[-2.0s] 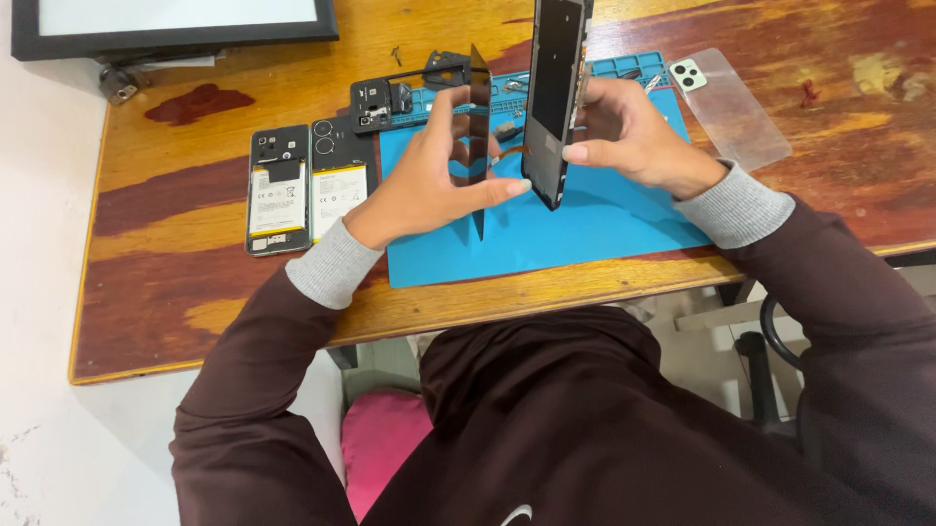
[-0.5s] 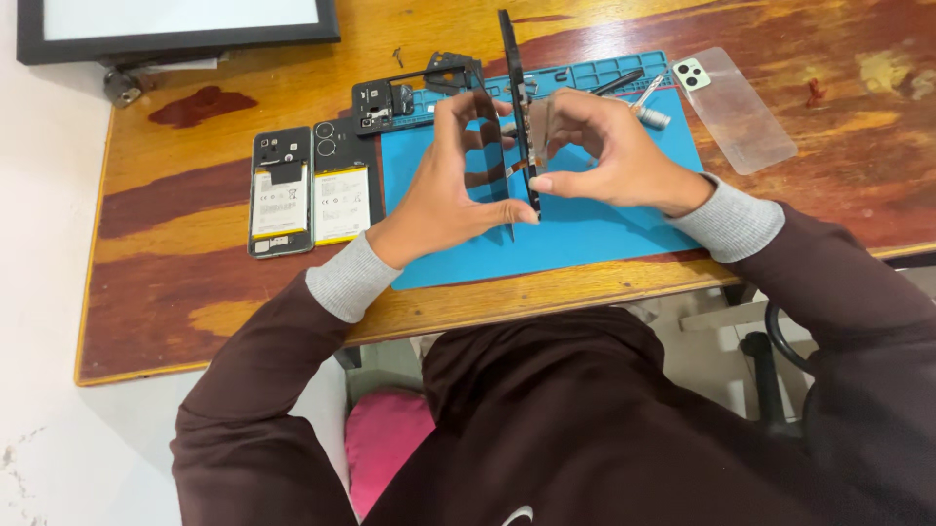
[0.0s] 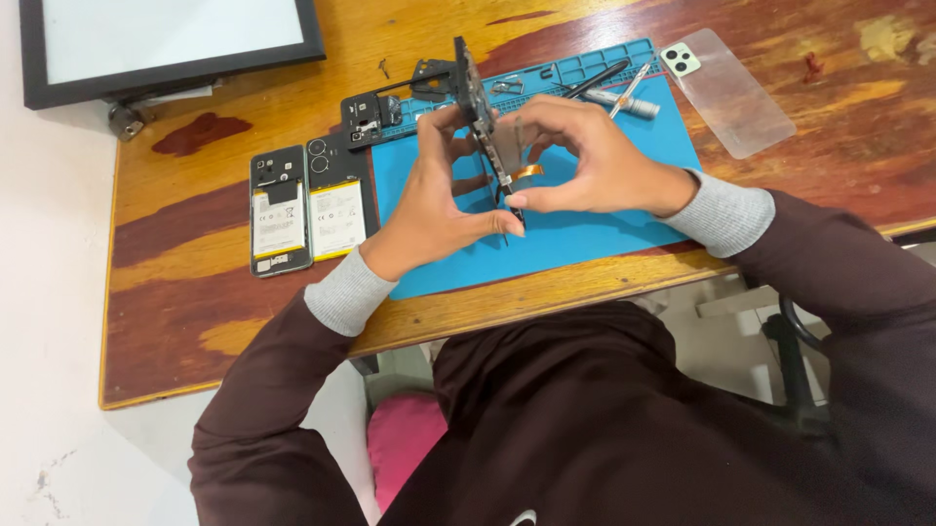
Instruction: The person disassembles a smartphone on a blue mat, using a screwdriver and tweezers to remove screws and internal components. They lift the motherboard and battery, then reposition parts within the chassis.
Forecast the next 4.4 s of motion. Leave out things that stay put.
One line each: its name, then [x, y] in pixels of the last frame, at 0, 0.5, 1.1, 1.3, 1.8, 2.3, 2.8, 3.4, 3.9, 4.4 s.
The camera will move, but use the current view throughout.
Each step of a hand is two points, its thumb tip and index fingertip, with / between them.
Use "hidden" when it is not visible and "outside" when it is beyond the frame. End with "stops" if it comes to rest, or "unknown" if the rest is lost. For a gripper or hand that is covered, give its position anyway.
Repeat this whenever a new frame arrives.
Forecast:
phone chassis with circuit board: [484, 124] [476, 137] [469, 143] [470, 146] [464, 147] [455, 144] [472, 130] [500, 173] [502, 198] [506, 204]
left hand: [519, 235]/[468, 108] [508, 225]/[464, 107] [510, 216]/[460, 94] [512, 216]/[462, 95] [507, 218]/[443, 90] [484, 174]/[421, 96] [362, 89]/[437, 76] [430, 144]/[444, 144] [452, 180]/[442, 174] [470, 255]/[463, 179]
right hand: [517, 207]/[492, 130] [511, 209]/[493, 136] [506, 217]/[488, 138] [507, 218]/[489, 138] [509, 217]/[484, 136] [514, 219]/[488, 148] [530, 189]/[506, 118] [561, 223]/[525, 140] [568, 224]/[537, 148] [572, 235]/[551, 166]

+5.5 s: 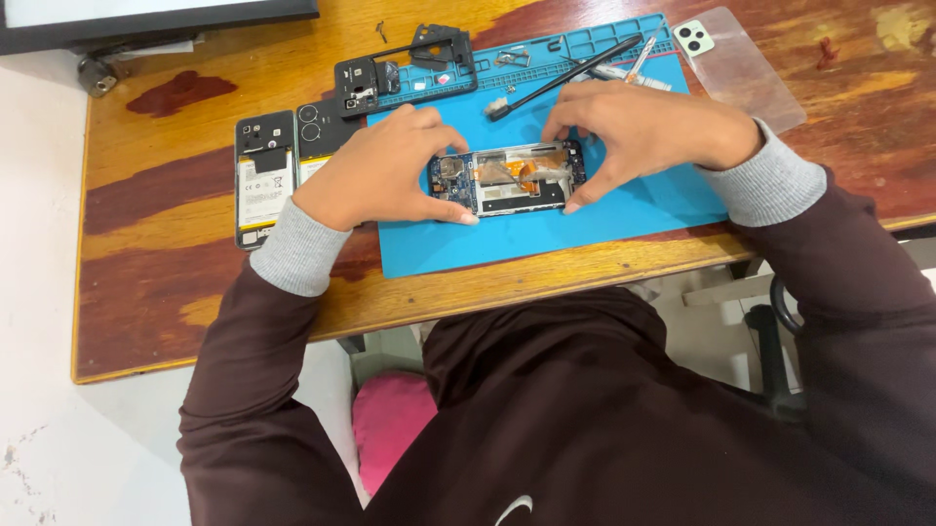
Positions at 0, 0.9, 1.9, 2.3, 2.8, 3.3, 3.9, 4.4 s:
left hand: [466, 226]/[459, 153] [481, 233]/[478, 184] [496, 264]/[467, 201] [474, 254]/[457, 203] [467, 243]/[463, 197] [481, 241]/[458, 196] [464, 245]/[464, 195] [470, 247]/[466, 198]
right hand: [575, 214]/[551, 142] [543, 262]/[493, 201] [546, 265]/[494, 200] [545, 266]/[497, 202] [546, 257]/[499, 200] [549, 259]/[498, 201] [541, 265]/[490, 199] [538, 268]/[488, 195]

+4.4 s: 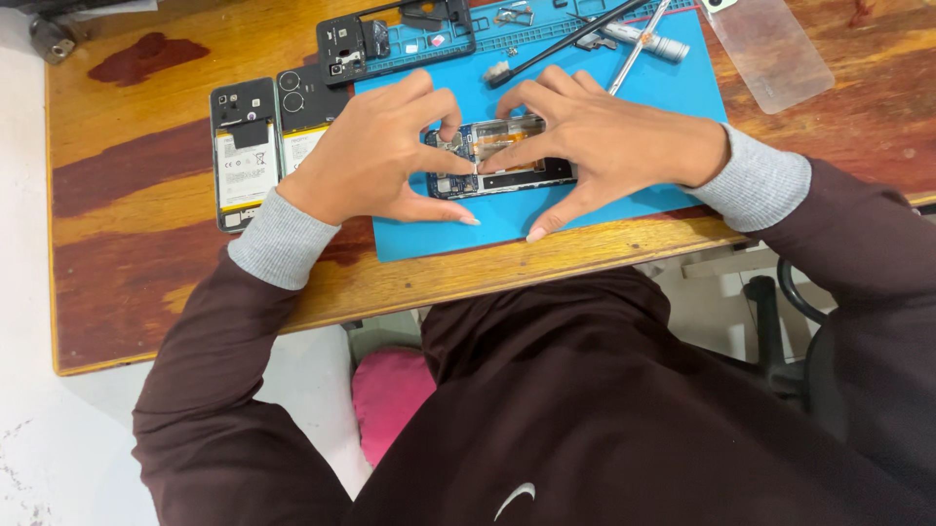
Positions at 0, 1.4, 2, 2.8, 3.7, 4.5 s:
left hand: [469, 227]/[464, 174] [453, 172]/[453, 150] [460, 199]/[470, 174] [472, 218]/[468, 174] [470, 214]/[469, 170] [470, 214]/[458, 172]
right hand: [540, 248]/[488, 170] [521, 265]/[493, 158] [540, 247]/[538, 177] [537, 142]/[564, 127] [537, 131]/[562, 117] [534, 140]/[555, 121]

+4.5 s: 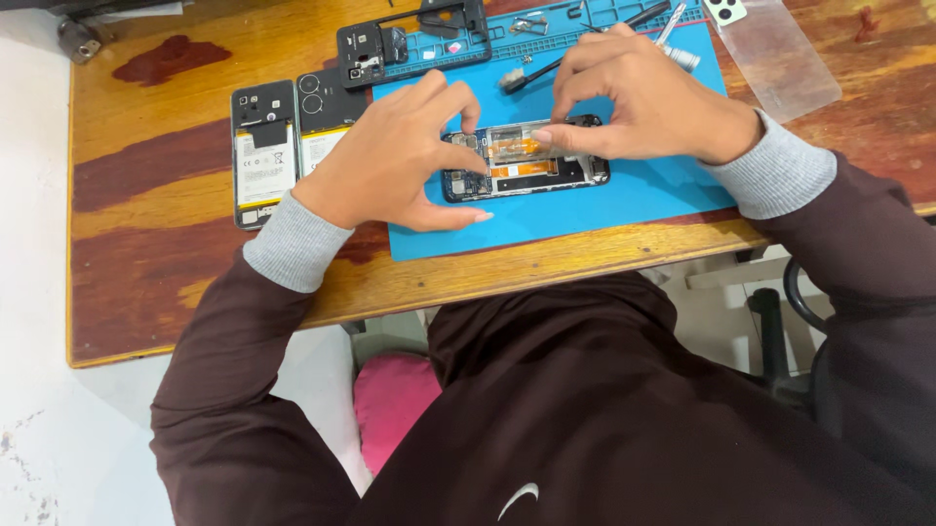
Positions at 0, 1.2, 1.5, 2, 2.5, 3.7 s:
white battery with yellow edges: [320, 153] [320, 153] [320, 153] [320, 153] [320, 153] [400, 95]
left hand: [481, 217]/[470, 176] [477, 218]/[477, 176] [475, 216]/[477, 173] [476, 215]/[483, 174] [352, 203]/[333, 89] [390, 50]/[344, 27]
right hand: [545, 146]/[566, 128] [545, 146]/[564, 127] [545, 148]/[564, 129] [545, 151]/[563, 128] [545, 149]/[564, 127] [540, 112]/[505, 106]

